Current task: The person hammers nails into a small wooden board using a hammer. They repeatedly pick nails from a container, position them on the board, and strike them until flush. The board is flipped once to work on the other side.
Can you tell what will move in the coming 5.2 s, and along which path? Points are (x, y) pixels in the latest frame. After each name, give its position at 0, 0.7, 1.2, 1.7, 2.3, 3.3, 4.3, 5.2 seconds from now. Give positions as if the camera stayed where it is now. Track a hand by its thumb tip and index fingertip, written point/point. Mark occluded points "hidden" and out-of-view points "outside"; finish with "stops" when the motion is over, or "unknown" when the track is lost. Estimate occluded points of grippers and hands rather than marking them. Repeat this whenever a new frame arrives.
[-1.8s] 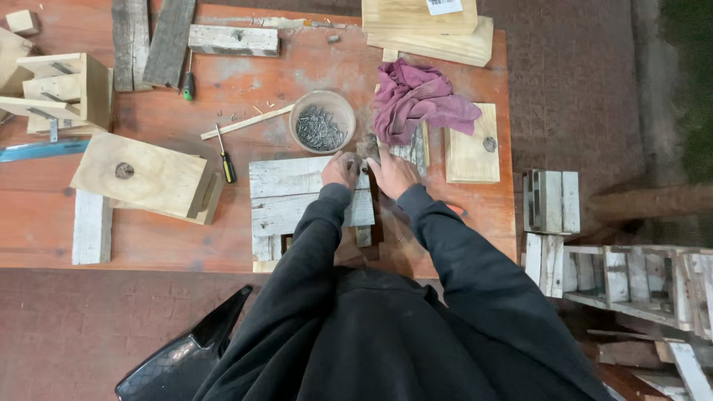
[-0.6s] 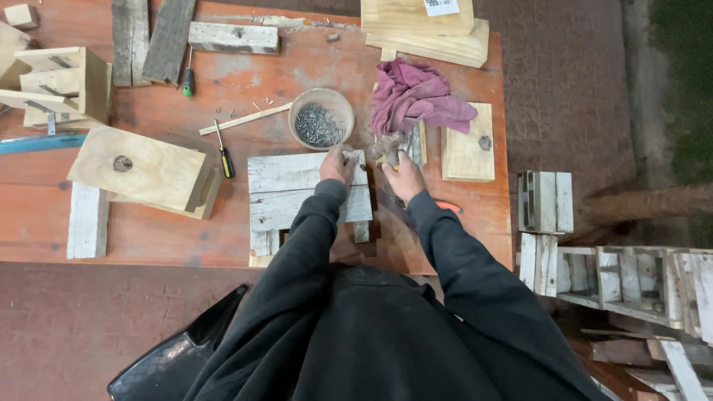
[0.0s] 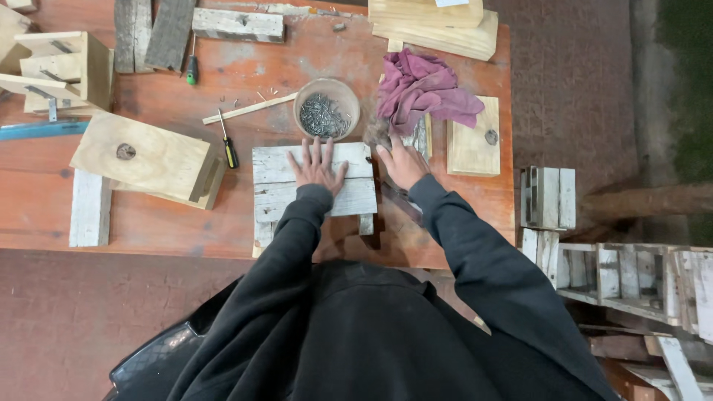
hammer with yellow handle: (392, 155) (379, 146) (375, 159) (394, 158) (387, 158) (407, 176) (407, 204) (399, 214)
left hand: (348, 164)/(331, 139) (345, 165)/(330, 140) (344, 165)/(329, 141) (344, 166)/(330, 142) (343, 167)/(330, 141) (349, 165)/(331, 143) (368, 152)/(356, 144) (346, 162)/(335, 138)
right hand: (378, 147)/(390, 136) (370, 150)/(383, 137) (365, 155)/(377, 141) (390, 153)/(404, 138) (381, 151)/(398, 138) (399, 168)/(412, 163) (388, 199)/(397, 211) (434, 225)/(434, 206)

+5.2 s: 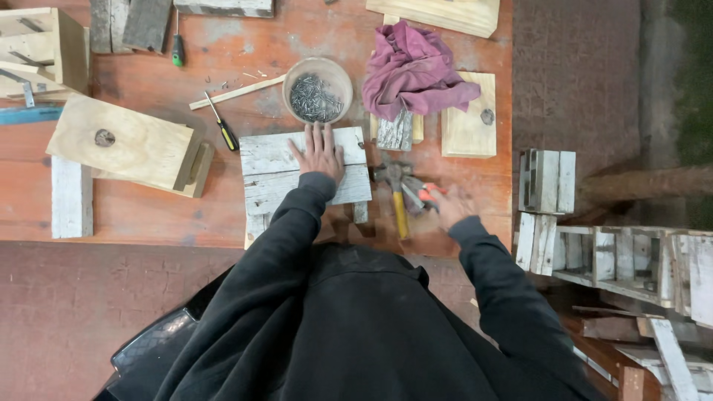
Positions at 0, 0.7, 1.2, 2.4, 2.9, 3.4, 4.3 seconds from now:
pliers with orange handles: (428, 194) (369, 167) (370, 164) (377, 157) (371, 160) (370, 163) (385, 130)
right hand: (431, 212)/(431, 193) (371, 190)/(381, 166) (369, 189)/(389, 166) (379, 185)/(386, 166) (375, 191)/(383, 173) (367, 189)/(379, 185) (396, 153)/(404, 131)

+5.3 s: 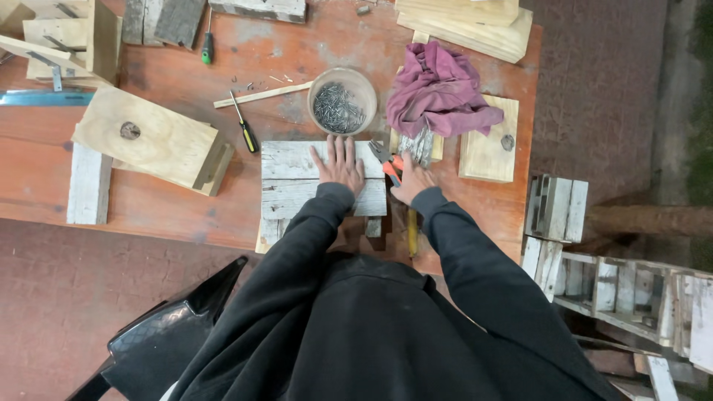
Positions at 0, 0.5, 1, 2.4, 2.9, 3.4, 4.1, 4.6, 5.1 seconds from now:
hammer with yellow handle: (412, 216) (412, 216) (412, 216) (412, 216) (412, 216) (412, 216) (417, 212) (419, 209) (424, 196)
pliers with orange handles: (391, 166) (393, 116) (391, 166) (401, 177) (416, 197) (440, 196) (441, 201) (441, 201) hidden
small metal nail: hidden hidden hidden hidden hidden (357, 107) (362, 128) (374, 136) (374, 143)
left hand: (361, 160)/(350, 137) (361, 161)/(351, 136) (368, 142)/(361, 132) (338, 111)/(340, 104) (337, 108)/(333, 107) (358, 106)/(362, 107) (363, 127)/(364, 129) (373, 138)/(377, 137) (376, 145)/(379, 143)
right hand: (393, 189)/(402, 157) (382, 151)/(403, 129) (389, 186)/(388, 179) (391, 191)/(399, 194) (409, 210)/(415, 210) (429, 214)/(440, 212) (411, 214)/(424, 200) (405, 201)/(421, 194) (413, 185)/(423, 173)

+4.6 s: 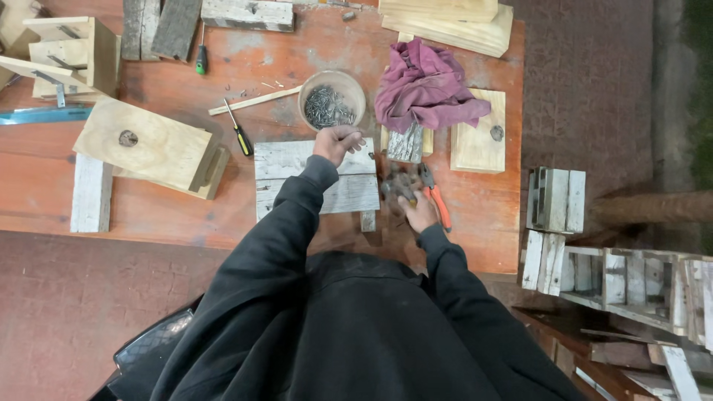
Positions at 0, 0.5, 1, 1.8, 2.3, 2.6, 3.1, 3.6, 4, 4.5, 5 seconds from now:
hammer with yellow handle: (412, 205) (413, 189) (417, 178) (393, 153) stops
left hand: (361, 135)/(364, 134) (366, 144)/(369, 142) stops
right hand: (398, 198)/(414, 191) (401, 179)/(412, 168) (403, 168)/(412, 157) (384, 148)/(393, 135) (381, 146)/(391, 133) (383, 146)/(395, 135) stops

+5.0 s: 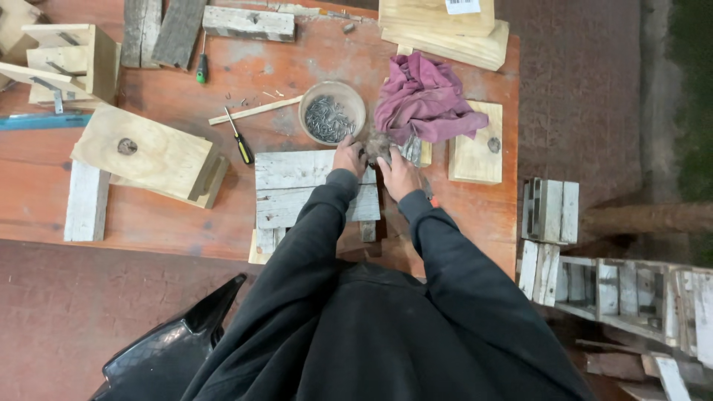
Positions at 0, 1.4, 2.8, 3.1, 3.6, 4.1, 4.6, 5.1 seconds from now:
hammer with yellow handle: (390, 166) (401, 165) (387, 166) (387, 165) (387, 164) (387, 164) (386, 165) (405, 168)

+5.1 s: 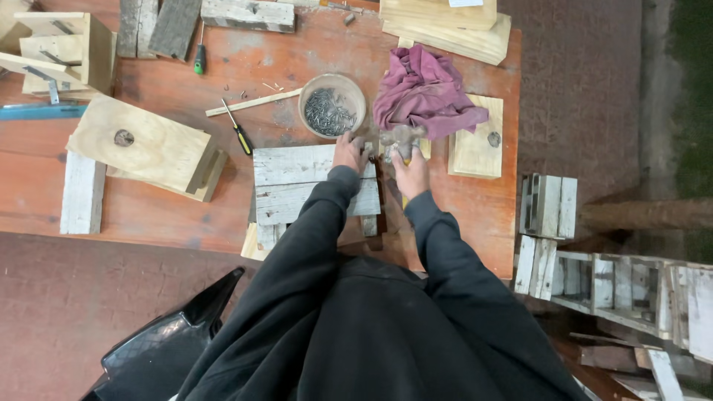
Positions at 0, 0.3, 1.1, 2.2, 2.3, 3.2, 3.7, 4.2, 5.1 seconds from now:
hammer with yellow handle: (407, 162) (407, 176) (396, 159) (392, 152) (386, 166) (407, 212) (410, 183) (411, 206) (376, 166)
left hand: (374, 152)/(365, 141) (356, 160)/(341, 128) (342, 161)/(331, 141) (340, 163)/(330, 145) (341, 165)/(331, 146) (369, 146)/(360, 144) (347, 163)/(335, 142) (338, 149)/(328, 145) (333, 129)/(333, 123)
right hand: (390, 151)/(402, 152) (396, 162)/(408, 154) (382, 152)/(395, 147) (381, 149)/(395, 137) (379, 170)/(378, 157) (398, 207)/(413, 208) (397, 177)/(408, 182) (393, 201)/(400, 212) (358, 151)/(365, 169)

